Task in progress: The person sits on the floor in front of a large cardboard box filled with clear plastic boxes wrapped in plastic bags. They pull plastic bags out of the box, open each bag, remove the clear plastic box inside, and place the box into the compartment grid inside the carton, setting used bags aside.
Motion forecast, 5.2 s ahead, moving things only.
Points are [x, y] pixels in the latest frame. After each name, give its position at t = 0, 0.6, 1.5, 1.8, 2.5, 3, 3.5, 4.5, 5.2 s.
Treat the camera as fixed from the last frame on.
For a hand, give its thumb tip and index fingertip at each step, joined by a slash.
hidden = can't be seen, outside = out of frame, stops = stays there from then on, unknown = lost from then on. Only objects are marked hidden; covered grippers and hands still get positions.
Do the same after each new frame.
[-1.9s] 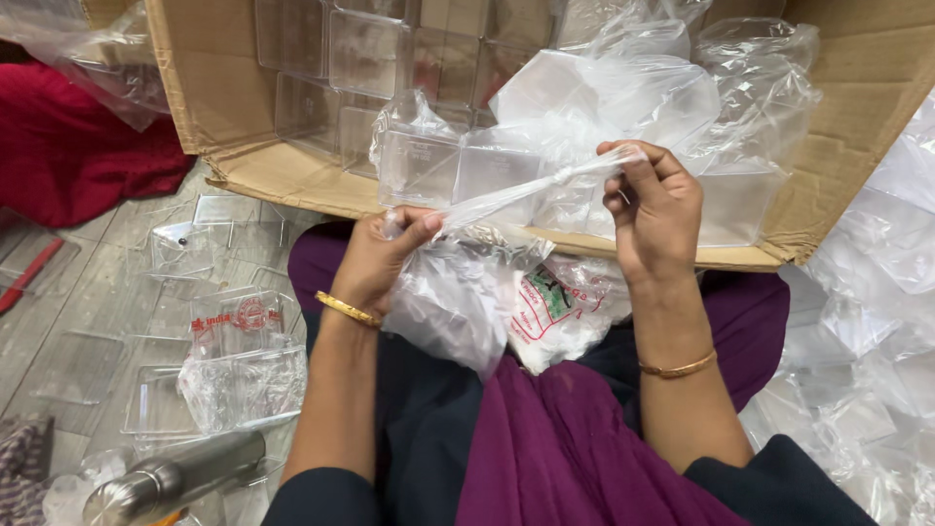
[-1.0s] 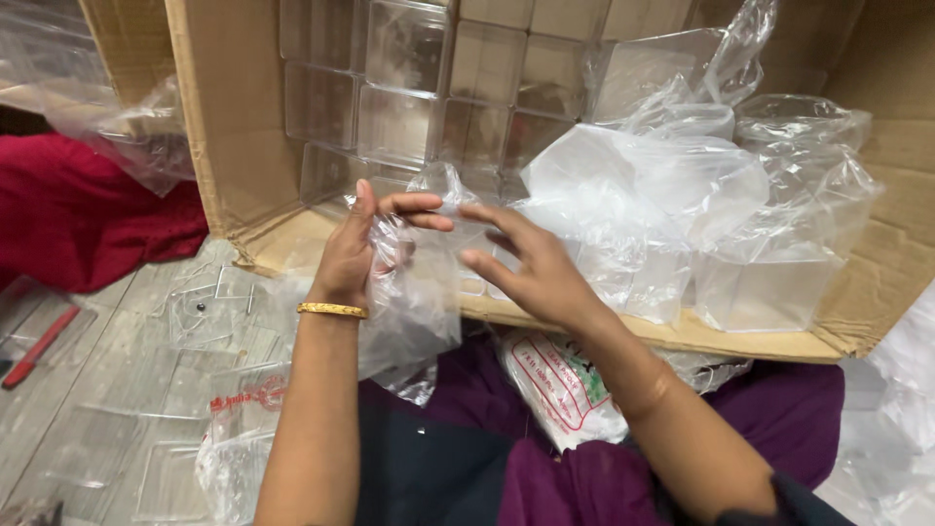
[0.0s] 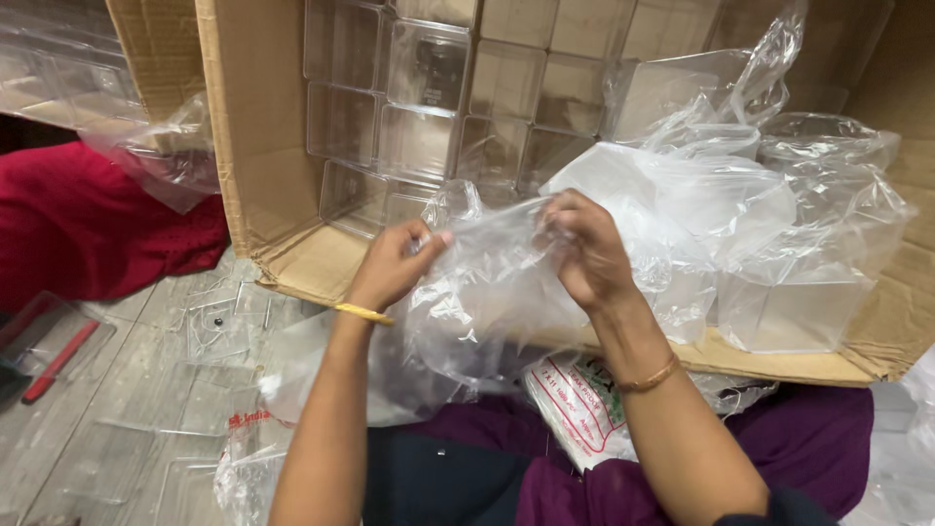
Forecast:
bunch of empty clear plastic bags: [438, 321] [404, 363] [331, 324] [407, 231] [461, 191] [487, 187] [494, 160] [479, 204] [455, 220]
clear square plastic box: [467, 292] [450, 284] [407, 334] [523, 142] hidden hidden hidden hidden hidden
clear square plastic box: hidden hidden hidden outside outside outside outside [457, 42] [518, 154]
left hand: [441, 239]/[424, 253] [405, 235]/[409, 225] [433, 130]/[422, 152] [383, 102]/[402, 103] [488, 79]/[496, 80] [481, 64]/[494, 84] outside [404, 1]/outside [518, 19]/[504, 32]
right hand: [543, 216]/[538, 214] [510, 273]/[487, 240] [442, 210]/[413, 218] [551, 85]/[563, 119] [515, 110]/[506, 107] [563, 64]/[553, 86] outside outside/[501, 6] [524, 70]/[491, 89]

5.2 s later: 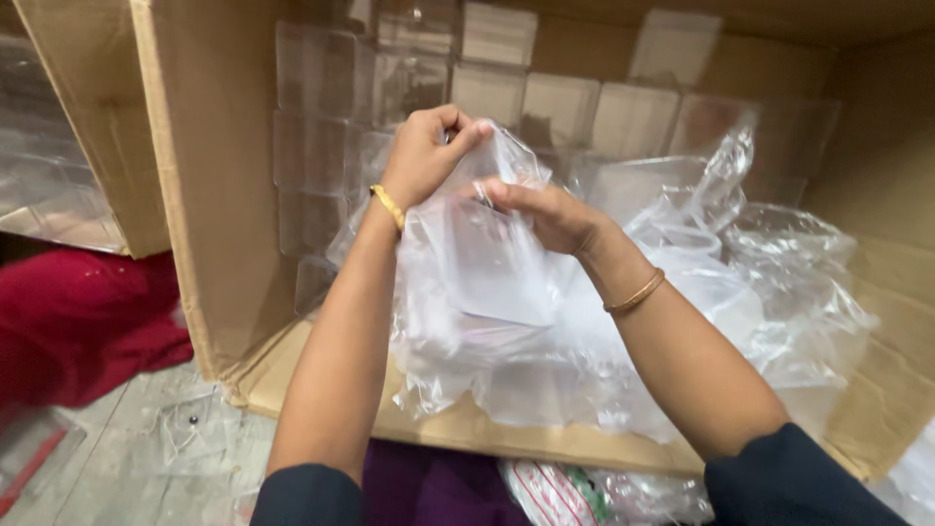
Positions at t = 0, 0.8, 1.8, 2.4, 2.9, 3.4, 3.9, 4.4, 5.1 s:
bunch of empty clear plastic bags: [431, 321] [468, 267] [485, 234] [510, 230] [499, 262] [493, 315] [447, 362] [438, 347] [374, 302]
clear square plastic box: [489, 263] [520, 312] hidden hidden hidden hidden hidden hidden hidden
clear square plastic box: [498, 34] [498, 34] [498, 34] [549, 66] [546, 121] [563, 263] [527, 271] hidden hidden
bunch of bagged clear boxes: [614, 329] [614, 329] [614, 329] [614, 329] [614, 329] [614, 329] [614, 329] [576, 298] [565, 292]
left hand: [484, 131]/[472, 139] [516, 140]/[541, 98] [464, 79]/[456, 83] [494, 71]/[500, 46] [503, 91]/[507, 80] [606, 53]/[593, 74] [472, 240]/[478, 243] [384, 242]/[405, 234] [453, 251]/[454, 238]
right hand: [489, 190]/[459, 201] [540, 189]/[536, 164] [572, 71]/[562, 58] [601, 75]/[606, 36] [601, 85]/[596, 75] [617, 148]/[551, 175] [482, 345]/[458, 341] [582, 221]/[579, 219] [539, 228]/[541, 226]

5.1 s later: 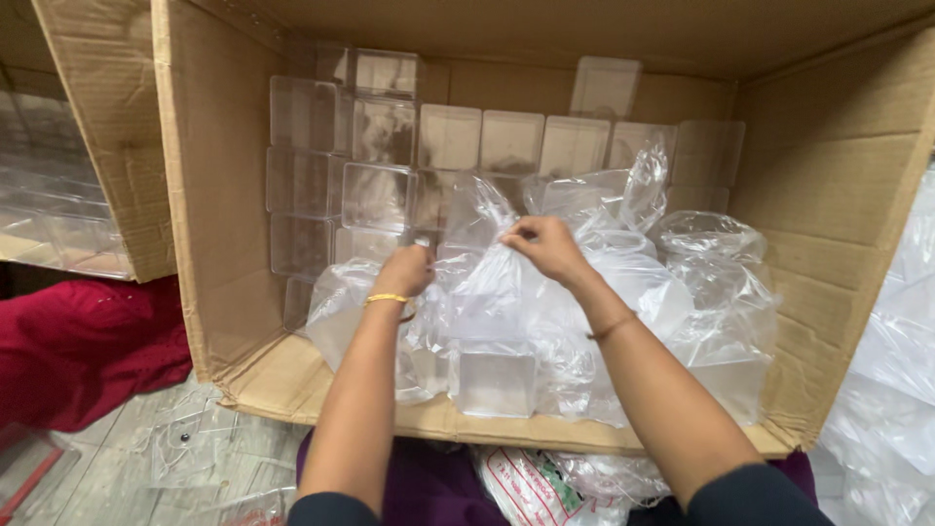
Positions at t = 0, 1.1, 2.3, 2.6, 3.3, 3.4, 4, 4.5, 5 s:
bunch of empty clear plastic bags: [358, 314] [428, 335] [428, 335] [428, 335] hidden hidden hidden hidden hidden
bunch of bagged clear boxes: [533, 300] [545, 283] [533, 289] [504, 284] [537, 306] [530, 302] [535, 291] [528, 291] [530, 281]
left hand: [431, 267]/[432, 256] [398, 211]/[396, 212] [483, 241]/[485, 229] [493, 231]/[489, 183] [493, 258]/[497, 247] [489, 261]/[493, 248] [440, 246]/[443, 245] [476, 255]/[461, 261] [519, 266]/[521, 242]
right hand: [505, 242]/[508, 241] [542, 207]/[540, 208] [524, 226]/[521, 216] [499, 210]/[502, 183] [511, 269]/[513, 226] [546, 292]/[547, 259] [631, 283]/[649, 258] [612, 231]/[623, 216] [534, 276]/[528, 251]

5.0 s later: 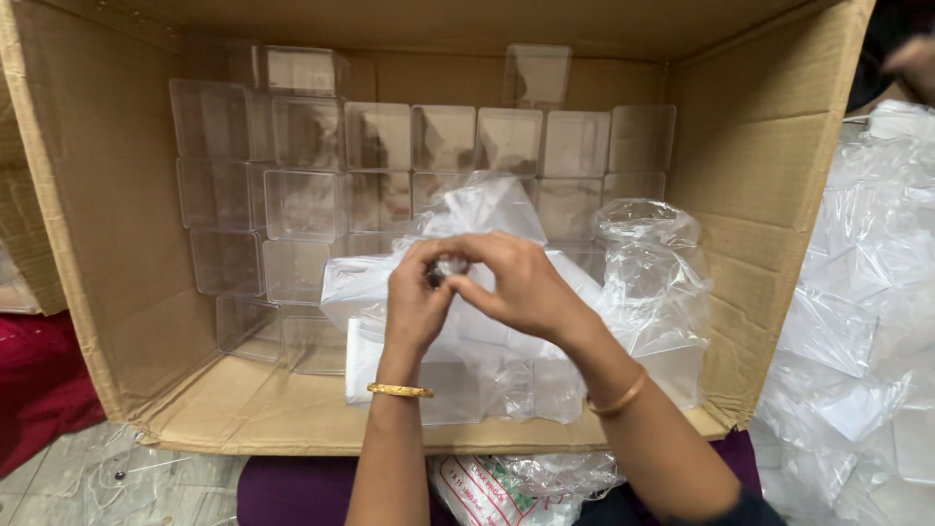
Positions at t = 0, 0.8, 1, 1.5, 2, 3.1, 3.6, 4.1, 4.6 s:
bunch of bagged clear boxes: [460, 285] [423, 287] [410, 286] [401, 285] [396, 293] [470, 327] [430, 273] [407, 270] [404, 274]
clear box in a plastic bag: [660, 365] [642, 373] [646, 367] [649, 375] stops
left hand: [454, 268]/[454, 243] [370, 259]/[363, 248] [372, 261]/[365, 250] [368, 262]/[361, 253] [361, 258]/[356, 251] [480, 286]/[468, 261] [399, 207]/[375, 207] [366, 205]/[340, 199] [385, 207]/[361, 202]
right hand: [463, 279]/[455, 253] [627, 230]/[626, 222] [651, 233]/[650, 228] [541, 284]/[554, 272] [534, 310]/[513, 301] [482, 264]/[473, 248] [526, 238]/[512, 218] [517, 328]/[512, 315] [504, 325]/[500, 315]

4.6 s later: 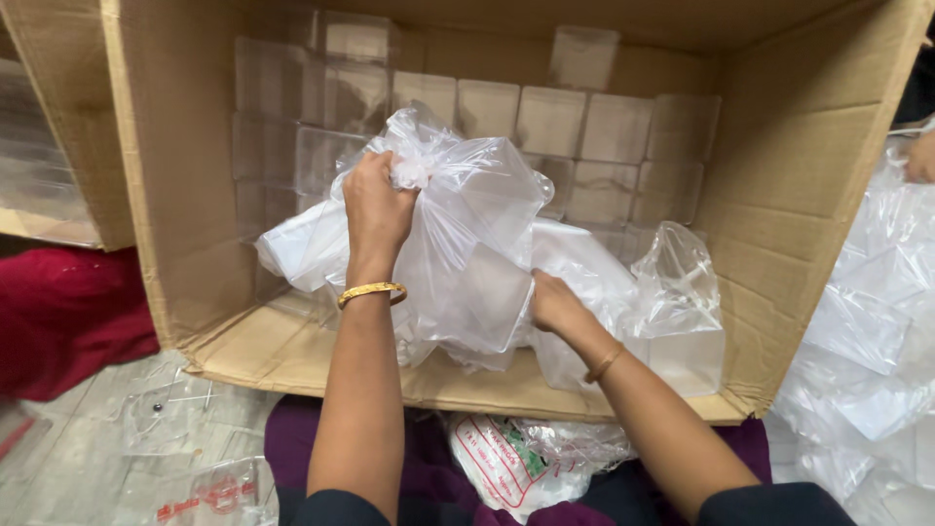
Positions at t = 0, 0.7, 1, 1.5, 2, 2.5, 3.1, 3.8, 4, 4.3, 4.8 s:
bunch of bagged clear boxes: [438, 241] [466, 243] [466, 243] [537, 263] [539, 259] [529, 267] [857, 270] outside outside outside [925, 372]
clear box in a plastic bag: [676, 351] [685, 349] [657, 355] [656, 366] [648, 360] [631, 358] hidden hidden hidden hidden hidden
large heap of bagged clear boxes: [865, 336] [865, 336] [865, 336] [865, 336] [865, 336] [865, 336] [865, 336] [865, 336] [865, 336] [865, 336] outside
left hand: [427, 175]/[404, 167] [442, 179]/[421, 174] [450, 180]/[424, 173] [532, 213]/[539, 193] [595, 252]/[603, 228] [630, 277]/[618, 257] outside outside outside outside/[926, 493] [877, 433]/[890, 388]
right hand: [525, 305]/[522, 295] [628, 288]/[640, 277] [631, 310]/[649, 298] [627, 255]/[643, 259] [595, 276]/[625, 212] [611, 248]/[611, 230] outside outside outside outside [916, 394]/outside

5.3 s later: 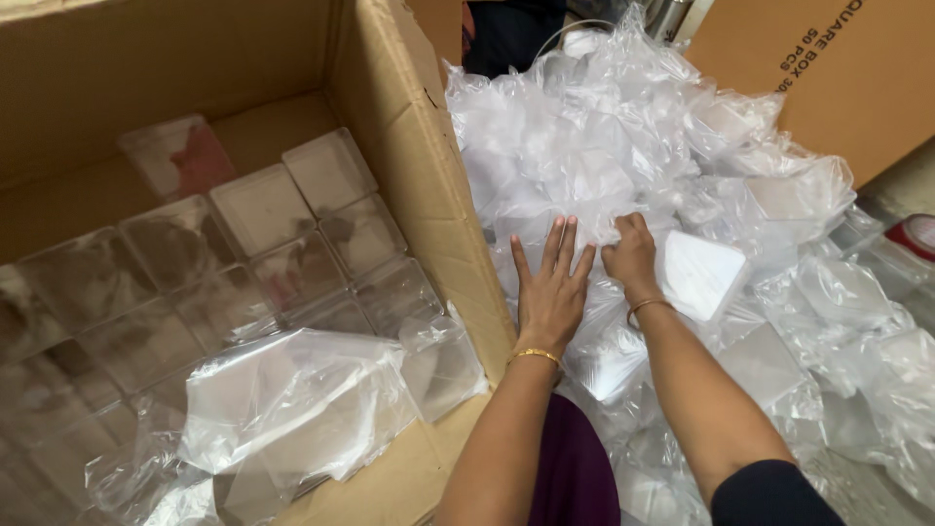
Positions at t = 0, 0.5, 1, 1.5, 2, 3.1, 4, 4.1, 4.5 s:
bunch of bagged clear boxes: [599, 219] [605, 243] [615, 263] hidden hidden hidden hidden hidden hidden
large heap of bagged clear boxes: [650, 219] [676, 249] [686, 281] [670, 247] [657, 223] [674, 232] [665, 229] [671, 230] [654, 225]
left hand: [585, 278]/[591, 243] [606, 316]/[604, 274] [632, 348]/[647, 299] [613, 347]/[644, 330] [602, 292]/[629, 271] [577, 292]/[590, 261] [564, 292]/[586, 258] [564, 294]/[586, 258] [574, 288]/[595, 250]
right hand: [606, 241]/[612, 218] [647, 294]/[654, 262] [702, 487]/[756, 476] [656, 381]/[707, 358] [633, 331]/[685, 308] [568, 345]/[607, 304] [580, 413]/[566, 358] [583, 415]/[559, 369] [558, 374]/[556, 335]

